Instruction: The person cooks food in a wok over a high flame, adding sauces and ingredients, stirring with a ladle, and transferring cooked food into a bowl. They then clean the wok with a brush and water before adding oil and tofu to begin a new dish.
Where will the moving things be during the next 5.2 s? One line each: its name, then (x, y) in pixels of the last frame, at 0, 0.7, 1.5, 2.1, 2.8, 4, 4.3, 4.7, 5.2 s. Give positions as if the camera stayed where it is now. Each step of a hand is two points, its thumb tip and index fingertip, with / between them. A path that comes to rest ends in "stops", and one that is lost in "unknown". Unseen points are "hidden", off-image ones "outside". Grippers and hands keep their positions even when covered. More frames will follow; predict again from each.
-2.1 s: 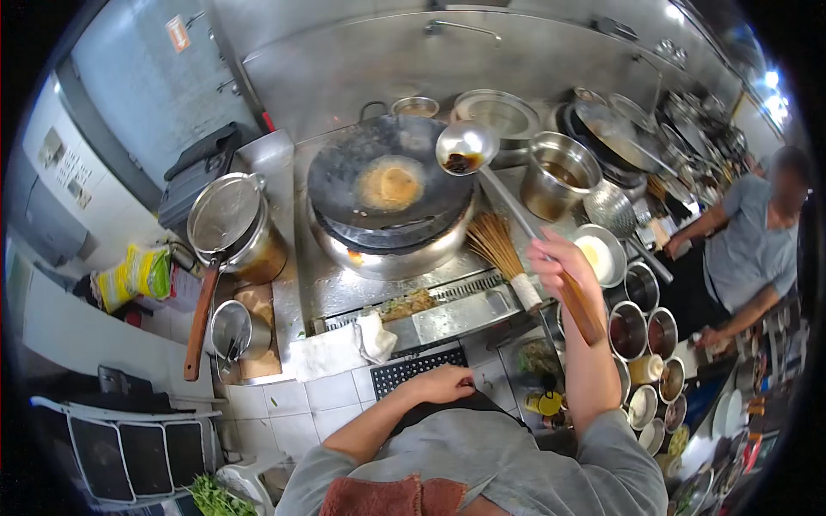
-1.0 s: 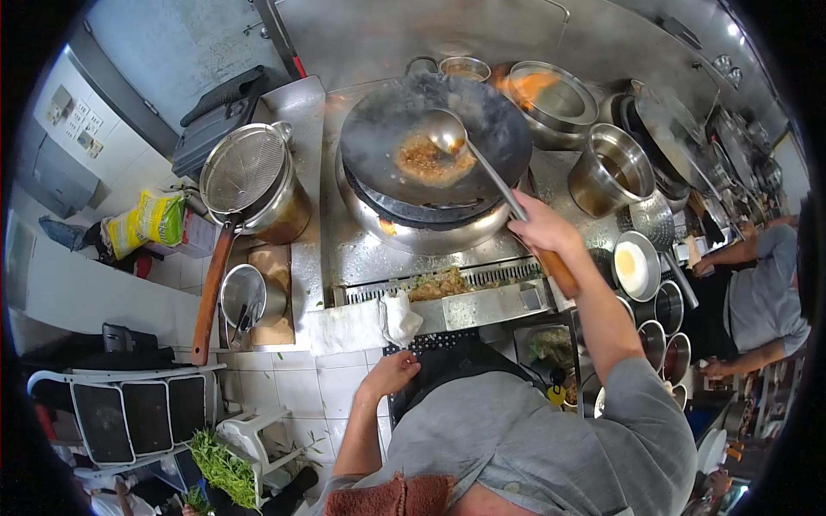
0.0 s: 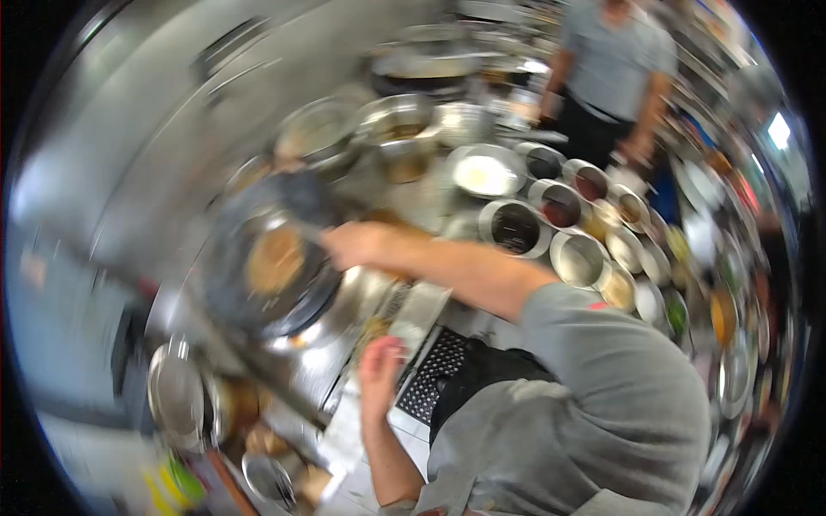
steel ladle with wooden handle: (314, 235) (210, 318) (255, 342) (286, 326) (288, 326) (250, 307) (228, 301) (230, 314) (235, 308)
squeeze bottle of amber sauce: (594, 222) (594, 222) (620, 167) (317, 224) (317, 210) (605, 196) (622, 185) (601, 215) (601, 215)
squeeze bottle of dark sauce: hidden (687, 266) (687, 266) (687, 266) (687, 266) (687, 266) (687, 266) (687, 266) (701, 244)
left hand: (395, 349)/(396, 340) (229, 335)/(230, 350) (268, 347)/(268, 360) (291, 329)/(299, 337) (305, 329)/(309, 340) (264, 313)/(263, 321) (240, 307)/(237, 317) (242, 320)/(243, 335) (239, 323)/(244, 338)
right hand: (343, 266)/(340, 252) (563, 321)/(555, 300) (607, 174)/(623, 131) (338, 234)/(304, 218) (331, 226)/(303, 218) (593, 205)/(601, 163) (604, 187)/(623, 168) (654, 235)/(681, 228) (696, 242)/(712, 228)

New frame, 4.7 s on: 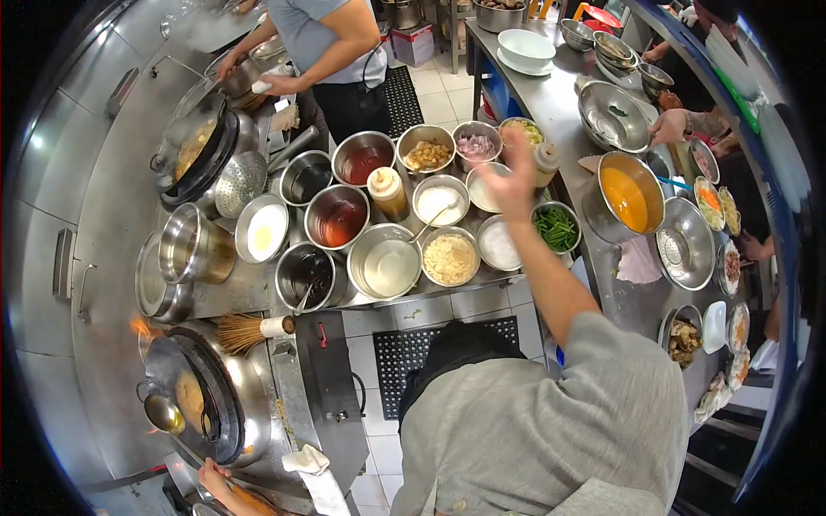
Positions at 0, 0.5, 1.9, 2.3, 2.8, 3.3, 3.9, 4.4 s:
steel ladle with wooden handle: (194, 458) (194, 451) (217, 458) (215, 459) (194, 432) (191, 418) (200, 418) (189, 387)
squeeze bottle of dark sauce: (542, 168) (550, 132) (181, 382) (168, 385) (454, 203) (548, 172) hidden hidden
left hand: (203, 456)/(210, 465) (203, 458)/(213, 466) (223, 457)/(226, 454) (221, 455)/(225, 457) (197, 440)/(202, 442) (182, 442)/(182, 444) (206, 424)/(209, 407) (299, 448)/(294, 442)
right hand: (469, 165)/(508, 128) (539, 133)/(557, 101) (192, 382)/(175, 391) (175, 397)/(143, 345) (439, 221)/(476, 149) (531, 173)/(564, 151) (194, 394)/(206, 412) (216, 385)/(214, 379)

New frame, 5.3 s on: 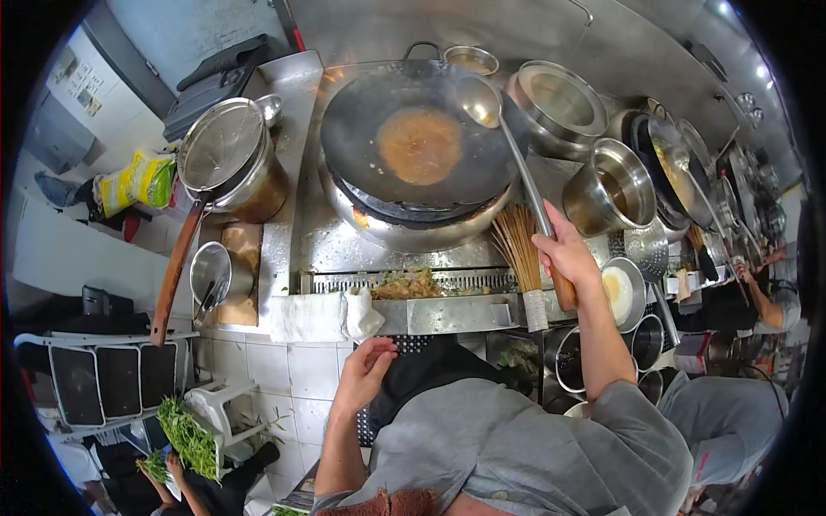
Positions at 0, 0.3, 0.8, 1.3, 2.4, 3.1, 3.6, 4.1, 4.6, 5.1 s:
steel ladle with wooden handle: (527, 178) (491, 175) (483, 201) (494, 198) (490, 196) (586, 151) (580, 208) (604, 205) (570, 136) (610, 239)
left hand: (392, 355)/(393, 343) (424, 274)/(422, 241) (441, 261)/(431, 220) (436, 210)/(431, 197) (430, 281)/(435, 257) (374, 334)/(375, 322) (416, 337)/(423, 324) (457, 388)/(471, 374) (355, 328)/(360, 317) (415, 342)/(428, 329)
right hand: (535, 244)/(537, 207) (507, 231)/(503, 196) (565, 272)/(536, 229) (494, 276)/(508, 232) (484, 305)/(501, 260) (567, 179)/(580, 167) (544, 274)/(573, 246) (583, 241)/(592, 220) (562, 143)/(566, 152) (633, 262)/(613, 253)

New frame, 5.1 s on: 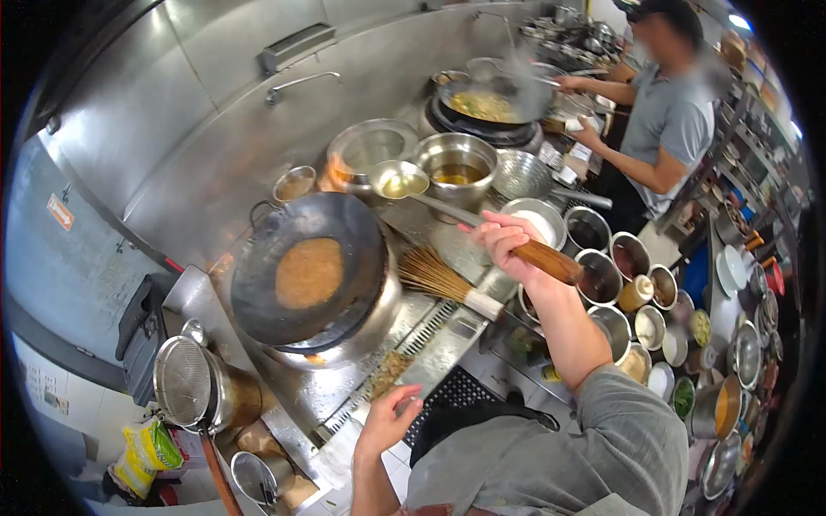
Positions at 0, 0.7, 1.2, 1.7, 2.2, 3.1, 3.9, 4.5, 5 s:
steel ladle with wooden handle: (462, 217) (597, 255) (582, 264) (578, 268) (579, 265) (595, 261) (415, 237) (381, 244) (358, 249)
left hand: (420, 405)/(420, 389) (509, 258)/(500, 265) (511, 253)/(504, 259) (501, 246)/(498, 250) (498, 247)/(494, 250) (470, 389)/(472, 383) (417, 374)/(390, 351) outside (683, 509)/(685, 506)
right hand: (492, 210)/(474, 222) (619, 284)/(613, 279) (607, 316)/(604, 285) (605, 315)/(600, 284) (608, 310)/(600, 284) (618, 314)/(613, 290) (467, 249)/(447, 240) (358, 330)/(342, 312) (337, 329)/(338, 322)

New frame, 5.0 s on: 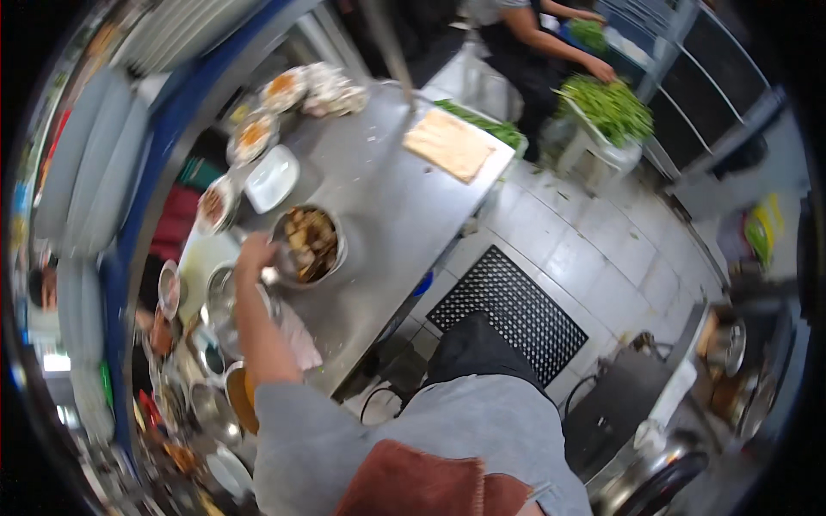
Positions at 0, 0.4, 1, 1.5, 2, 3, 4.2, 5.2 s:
black wok: (678, 488) (678, 488) (678, 488) (678, 488) (678, 488) (678, 488) (678, 488) (661, 506)
steel bowl for fried pieces: (307, 245) (310, 160) (720, 386) (705, 493) (682, 513) (538, 220) hidden hidden
folded white cloth: (649, 436) (649, 436) (649, 436) (649, 436) (649, 436) (649, 436) (656, 433) (655, 489)
left hand: (276, 244)/(271, 242) (276, 209)/(273, 186) (701, 326)/(707, 316) (713, 472)/(717, 473) (686, 503)/(687, 514) (491, 230)/(495, 233) (656, 431)/(649, 428) (659, 488)/(654, 494)
right hand: (654, 489)/(652, 491) outside outside outside outside (596, 506)/outside outside outside

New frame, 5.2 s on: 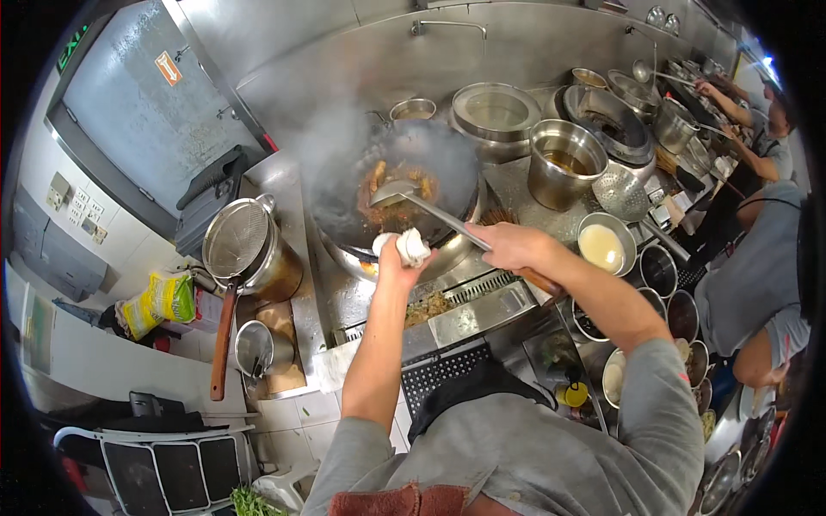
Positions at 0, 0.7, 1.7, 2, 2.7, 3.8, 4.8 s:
steel ladle with wooden handle: (454, 224) (482, 249) (448, 215) (478, 245) (446, 216) (454, 246) (654, 308)
black wok: (398, 184) (393, 197) (402, 199) (393, 199) (397, 195) (391, 187) (418, 188)
folded white cloth: (404, 248) (388, 241) (421, 278) (395, 262) (414, 272) (386, 242) (477, 342)
left hand: (398, 236)/(406, 231) (376, 226)/(391, 222) (413, 265)/(424, 264) (382, 246)/(400, 242) (406, 259)/(421, 256) (377, 234)/(393, 230) (469, 326)/(497, 333)
right hand: (489, 258)/(471, 225) (518, 290)/(500, 244) (483, 252)/(468, 216) (524, 282)/(497, 245) (481, 255)/(467, 222) (471, 319)/(481, 280) (634, 360)/(645, 334)

